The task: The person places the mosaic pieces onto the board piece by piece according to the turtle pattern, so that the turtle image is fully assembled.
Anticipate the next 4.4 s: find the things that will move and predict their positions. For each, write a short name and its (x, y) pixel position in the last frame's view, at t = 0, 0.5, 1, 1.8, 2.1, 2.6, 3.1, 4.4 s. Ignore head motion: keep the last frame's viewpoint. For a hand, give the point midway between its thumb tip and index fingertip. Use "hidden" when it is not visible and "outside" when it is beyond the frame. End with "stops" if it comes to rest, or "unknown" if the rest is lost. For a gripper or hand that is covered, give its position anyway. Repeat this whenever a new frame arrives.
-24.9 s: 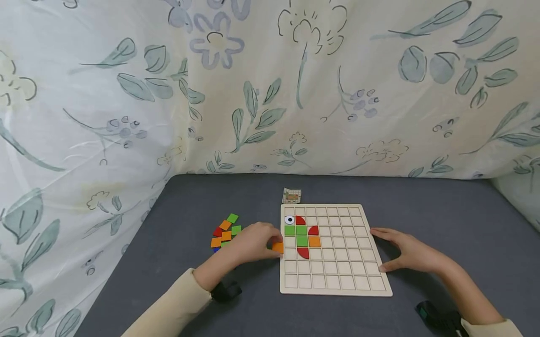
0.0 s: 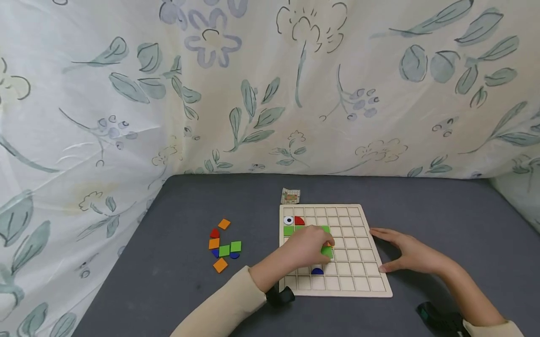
left hand: (332, 255) (334, 255) (335, 258) (333, 256) (317, 252) (275, 247) (234, 232) (228, 223)

